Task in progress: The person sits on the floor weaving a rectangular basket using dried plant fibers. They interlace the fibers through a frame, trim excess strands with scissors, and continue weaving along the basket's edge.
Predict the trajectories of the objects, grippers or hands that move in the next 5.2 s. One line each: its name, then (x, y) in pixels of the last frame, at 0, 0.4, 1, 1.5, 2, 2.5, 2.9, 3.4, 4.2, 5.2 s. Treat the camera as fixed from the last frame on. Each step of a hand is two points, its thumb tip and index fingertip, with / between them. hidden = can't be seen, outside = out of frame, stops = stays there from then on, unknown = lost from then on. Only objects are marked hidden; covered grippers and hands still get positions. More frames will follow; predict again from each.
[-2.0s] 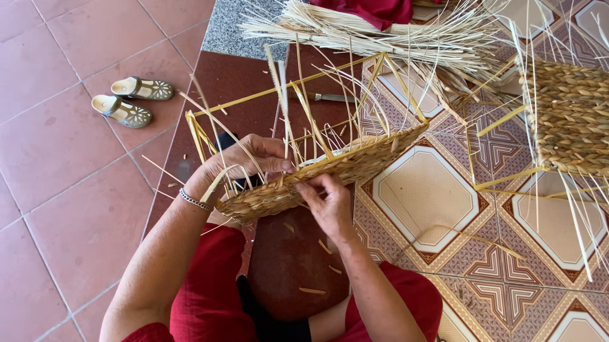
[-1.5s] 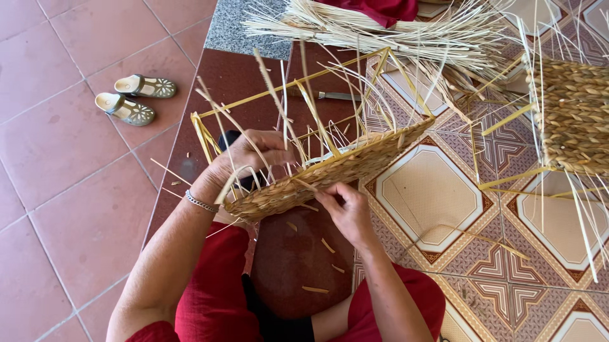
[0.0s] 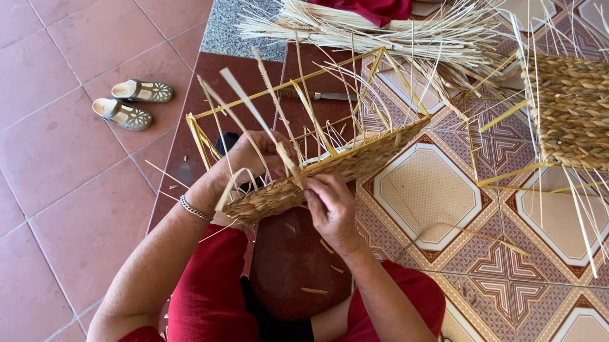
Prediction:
flat tan fiber strand: (290, 166) (305, 164) (296, 192) (299, 194) (289, 203) (303, 217) (361, 188) (302, 183) (297, 160) (286, 177)
left hand: (288, 161)/(294, 152) (296, 172)/(295, 164) (289, 169)/(295, 163) (279, 177)/(292, 173) (287, 183)/(289, 179) (287, 185)/(289, 180) (274, 158)/(288, 149) (284, 161)/(297, 141) (285, 150)/(288, 146) (299, 172)/(303, 167)
right hand: (305, 187)/(305, 178) (302, 191)/(302, 177) (304, 208)/(306, 209) (312, 221)/(313, 205) (286, 202)/(286, 202) (297, 208)/(296, 208) (363, 197)/(355, 192) (319, 206)/(327, 219) (320, 175)/(321, 176) (305, 182)/(312, 178)

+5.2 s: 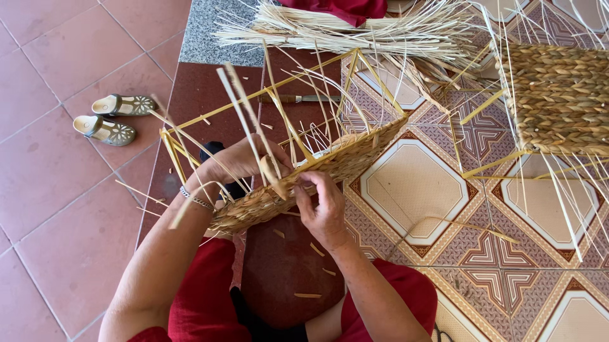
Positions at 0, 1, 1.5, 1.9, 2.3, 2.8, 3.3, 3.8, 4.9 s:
flat tan fiber strand: (273, 179) (309, 180) (303, 185) (343, 197) (297, 167) (291, 163) (282, 163) (286, 167) (309, 179)
left hand: (286, 172)/(290, 167) (291, 170)/(295, 170) (286, 164)/(287, 166) (270, 149)/(289, 150) (292, 173)/(286, 138) (287, 162)/(287, 155) (288, 176)/(289, 168) (293, 178)/(293, 169) (283, 187)/(285, 176)
right hand: (293, 182)/(299, 177) (325, 197)/(326, 185) (310, 192)/(314, 195) (324, 200)/(319, 196) (310, 179)/(315, 195) (304, 183)/(304, 181) (299, 196)/(295, 184) (294, 186)/(302, 185) (317, 182)/(323, 186)

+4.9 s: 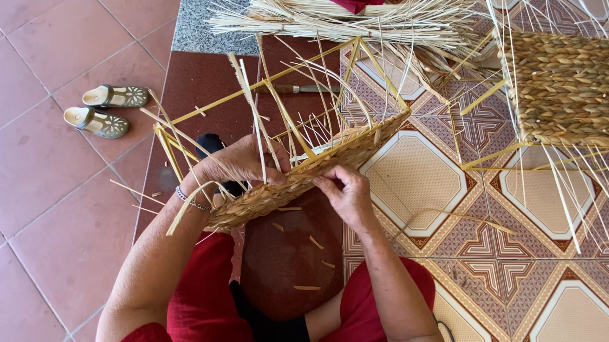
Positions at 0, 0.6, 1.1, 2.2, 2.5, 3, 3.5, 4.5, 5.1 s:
flat tan fiber strand: (309, 178) (301, 179) (288, 161) (289, 155) (284, 158) (286, 160) (315, 197) (335, 180) (287, 164)
left hand: (284, 186)/(285, 174) (281, 164)/(285, 148) (286, 162)/(288, 154) (293, 172)/(295, 162) (290, 173)/(294, 164) (290, 175)/(293, 164) (285, 177)/(291, 168) (287, 157)/(294, 146) (287, 161)/(291, 150)
right hand: (317, 181)/(323, 184) (319, 185)/(321, 199) (308, 154)/(303, 166) (301, 186)/(300, 179) (295, 184)/(302, 177) (297, 178)/(303, 182) (340, 218)/(342, 213) (329, 188)/(324, 187) (303, 159)/(303, 166)

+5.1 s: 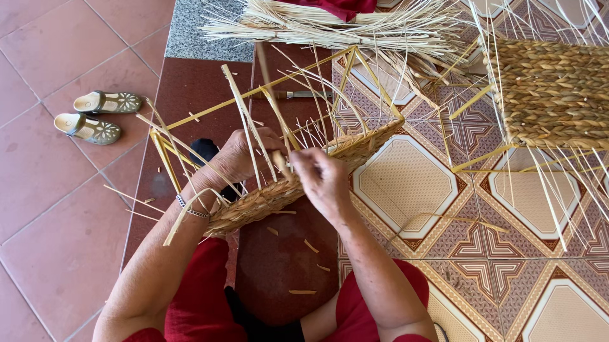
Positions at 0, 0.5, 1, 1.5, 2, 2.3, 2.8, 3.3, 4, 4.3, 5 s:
flat tan fiber strand: (283, 164) (285, 165) (283, 165) (313, 184) (316, 181) (312, 172) (325, 175) (300, 161) (290, 162) (296, 164) (305, 183)
left hand: (282, 162)/(287, 151) (293, 166)/(295, 162) (289, 169)/(299, 162) (289, 176)/(302, 169) (298, 164)/(304, 166) (296, 162)/(299, 168) (284, 149)/(298, 154) (289, 161)/(291, 128) (291, 168)/(300, 157) (298, 170)/(301, 162) (286, 172)/(297, 162)
right hand: (298, 159)/(298, 166) (304, 187)/(302, 176) (299, 183)/(306, 177) (328, 190)/(329, 193) (321, 189)/(327, 185) (316, 176)/(329, 179) (334, 180)/(329, 172) (304, 152)/(312, 136) (302, 186)/(306, 178) (302, 179)/(310, 177) (319, 193)/(321, 195)

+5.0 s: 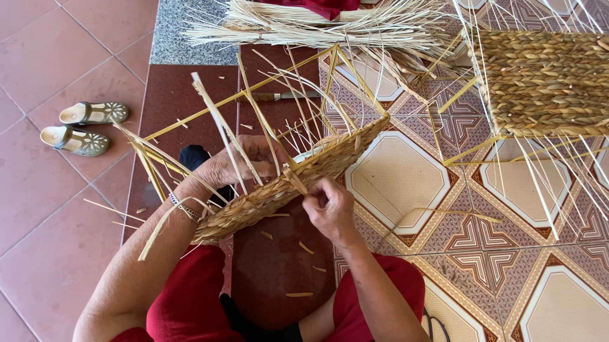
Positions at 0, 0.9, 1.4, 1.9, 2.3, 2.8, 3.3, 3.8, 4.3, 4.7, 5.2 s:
flat tan fiber strand: (296, 182) (292, 185) (323, 165) (305, 158) (301, 158) (302, 165) (305, 167) (304, 169) (303, 168) (314, 178) (316, 166)
left hand: (275, 174)/(286, 163) (285, 185)/(287, 178) (280, 180)/(289, 173) (299, 158)/(308, 141) (299, 152)/(303, 147) (301, 161)/(299, 161) (301, 165)/(297, 167) (296, 167)/(297, 166) (297, 168)/(297, 171) (297, 168)/(299, 168) (169, 139)/(175, 129)
right hand: (311, 192)/(312, 194) (293, 197)/(296, 199) (330, 174)/(325, 163) (312, 154)/(321, 146) (317, 171)/(318, 165) (309, 182)/(306, 169) (302, 174)/(312, 168) (317, 186)/(320, 189) (307, 176)/(310, 177) (332, 187)/(335, 189) (422, 246)/(426, 243)

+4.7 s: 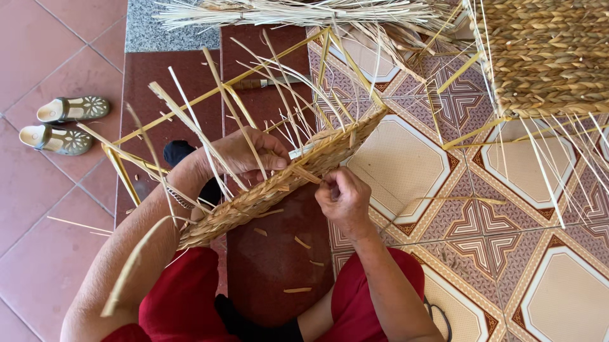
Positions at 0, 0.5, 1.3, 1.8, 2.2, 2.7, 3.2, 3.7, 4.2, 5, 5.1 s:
partly woven basket with yellow frame: (257, 152) (263, 150) (268, 130) (273, 138) (265, 141) stops
flat tan fiber strand: (307, 175) (309, 162) (309, 162) (309, 162) (309, 162) (309, 162) (274, 190) (273, 187) (270, 188) (288, 219) (288, 219)
dark metal scissors: (437, 315) (437, 315) (446, 299) (444, 309) (460, 273) (335, 212) (301, 193) (290, 183) (291, 179) (283, 188) (283, 192)
left hand: (288, 167)/(290, 166) (146, 146)/(153, 133) (217, 224)/(200, 232) (209, 213)/(198, 223) (282, 215)/(285, 206) (283, 178)/(286, 178) (281, 199)/(285, 195) (282, 197)/(285, 201) (280, 199)/(284, 204) (286, 220)/(277, 219) (272, 208)/(261, 210)
right hand: (327, 184)/(329, 186) (424, 239)/(428, 235) (434, 317)/(445, 307) (436, 316)/(451, 297) (458, 262)/(446, 235) (357, 203)/(332, 185) (318, 191)/(310, 190) (307, 184)/(310, 190) (306, 187)/(313, 190) (315, 197)/(296, 184) (314, 197)/(296, 184)

